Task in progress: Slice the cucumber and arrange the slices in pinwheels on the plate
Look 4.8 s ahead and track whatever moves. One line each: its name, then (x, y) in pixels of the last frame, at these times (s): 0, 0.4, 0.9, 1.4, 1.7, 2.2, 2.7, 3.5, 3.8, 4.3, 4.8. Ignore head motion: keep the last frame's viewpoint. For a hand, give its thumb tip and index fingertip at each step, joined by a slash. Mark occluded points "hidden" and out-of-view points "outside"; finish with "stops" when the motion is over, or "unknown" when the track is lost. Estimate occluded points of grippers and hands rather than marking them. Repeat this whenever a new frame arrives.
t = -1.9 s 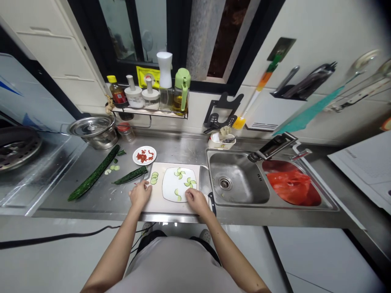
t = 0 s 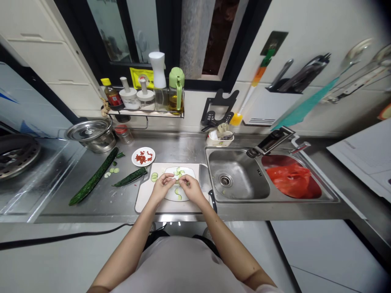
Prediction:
thin cucumber slice: (176, 178) (177, 180) (176, 179) (177, 178) (177, 179) (177, 183) (176, 190) (177, 193) stops
left hand: (176, 179)/(174, 177) (176, 176)/(177, 175) (178, 178)/(174, 170) (179, 179)/(175, 169) (179, 180)/(175, 169) (178, 184)/(175, 178) (175, 191)/(175, 189) (174, 194)/(175, 193) stops
right hand: (180, 181)/(178, 182) (181, 178)/(179, 179) (180, 180)/(179, 183) (179, 180)/(180, 183) (179, 180)/(180, 183) (180, 184)/(180, 184) (180, 189)/(179, 189) (181, 191)/(180, 192) stops

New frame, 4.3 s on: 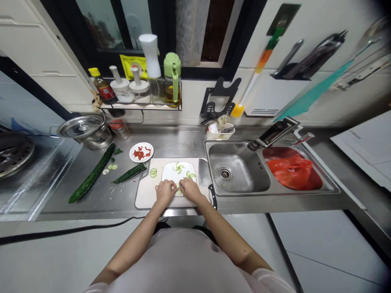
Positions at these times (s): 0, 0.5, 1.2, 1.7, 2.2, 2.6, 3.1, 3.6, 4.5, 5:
thin cucumber slice: (153, 174) (153, 174) (153, 174) (153, 174) (153, 174) (153, 174) (153, 174) (153, 173) (160, 169) (166, 170)
left hand: (176, 187)/(175, 188) (176, 187)/(175, 188) (176, 187)/(175, 188) (176, 187)/(175, 188) (176, 187)/(175, 188) (175, 186)/(175, 188) (167, 181)/(167, 181) (153, 173)/(149, 173) (159, 168)/(157, 166) (167, 169)/(162, 164)
right hand: (181, 186)/(180, 186) (181, 187)/(180, 188) (184, 184)/(183, 185) (183, 187)/(183, 188) (183, 186)/(183, 188) (184, 185)/(184, 187) (188, 181)/(185, 182) (190, 183)/(186, 182) (182, 174)/(179, 172) (169, 169)/(168, 171)

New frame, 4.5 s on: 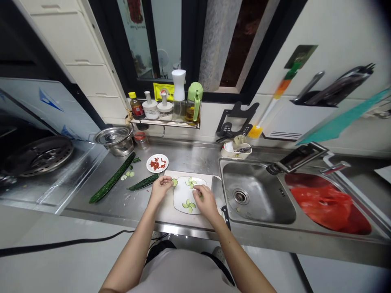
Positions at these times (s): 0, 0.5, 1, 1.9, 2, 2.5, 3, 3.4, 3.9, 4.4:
thin cucumber slice: (174, 182) (180, 184) (182, 182) (182, 183) (182, 183) (181, 188) stops
left hand: (173, 181)/(171, 179) (181, 184)/(177, 177) (182, 180)/(180, 175) (183, 185)/(180, 176) (183, 186)/(180, 177) (181, 189)/(180, 184) (177, 189)/(179, 185) stops
right hand: (195, 190)/(192, 188) (184, 183)/(182, 185) (186, 185)/(183, 183) (185, 187)/(183, 189) (185, 187)/(184, 190) (183, 192)/(181, 194) stops

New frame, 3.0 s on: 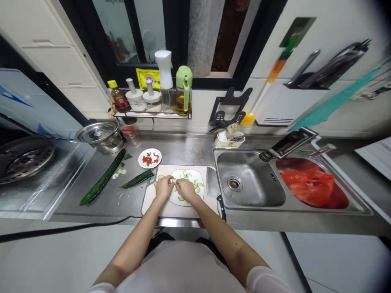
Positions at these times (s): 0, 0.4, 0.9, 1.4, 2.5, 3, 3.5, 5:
thin cucumber slice: (161, 177) (161, 177) (161, 177) (161, 177) (161, 177) (161, 177) (161, 177) (175, 172)
left hand: (172, 183)/(173, 178) (173, 183)/(173, 180) (172, 183)/(173, 180) (172, 183)/(173, 180) (172, 183)/(173, 180) (172, 183)/(172, 179) (161, 179)/(158, 177) (171, 169)/(176, 172)
right hand: (178, 183)/(177, 185) (176, 187)/(176, 187) (176, 187)/(176, 187) (177, 186)/(176, 187) (177, 186)/(176, 187) (176, 185)/(175, 186) (177, 184)/(177, 187) (178, 170)/(174, 170)

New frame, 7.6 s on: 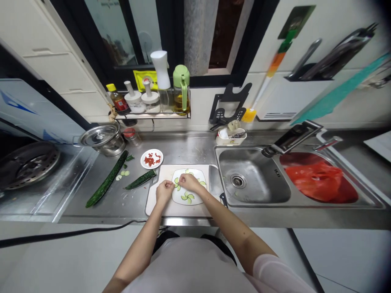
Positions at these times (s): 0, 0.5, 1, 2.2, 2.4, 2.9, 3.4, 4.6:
right hand: (180, 183)/(180, 183) (180, 182)/(180, 181) (179, 181)/(180, 181) (182, 181)/(184, 182) (182, 181)/(183, 182) (187, 180)/(187, 181) (196, 186)/(197, 188) (190, 176)/(190, 178)

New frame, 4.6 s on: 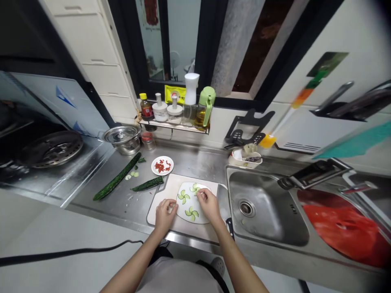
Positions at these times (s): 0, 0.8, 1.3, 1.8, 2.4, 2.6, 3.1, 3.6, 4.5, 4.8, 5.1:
small red chili piece: hidden hidden hidden hidden hidden (167, 165) (170, 168) (179, 180) (198, 184) (196, 188) (196, 189)
left hand: (176, 204)/(176, 204) (171, 204)/(171, 203) (168, 204)/(168, 203) (167, 205)/(167, 204) (168, 204)/(167, 204) (169, 204)/(169, 204) (166, 186)/(167, 188) (177, 179)/(177, 181) (184, 183)/(184, 182) (191, 186)/(190, 185) (193, 187)/(191, 186)
right hand: (199, 192)/(197, 194) (165, 166)/(163, 165) (162, 166)/(161, 167) (162, 166)/(162, 167) (164, 167)/(164, 168) (165, 167)/(166, 168) (170, 168)/(170, 168) (181, 178)/(181, 180) (199, 184)/(197, 184) (197, 188)/(196, 189) (197, 188)/(196, 189)

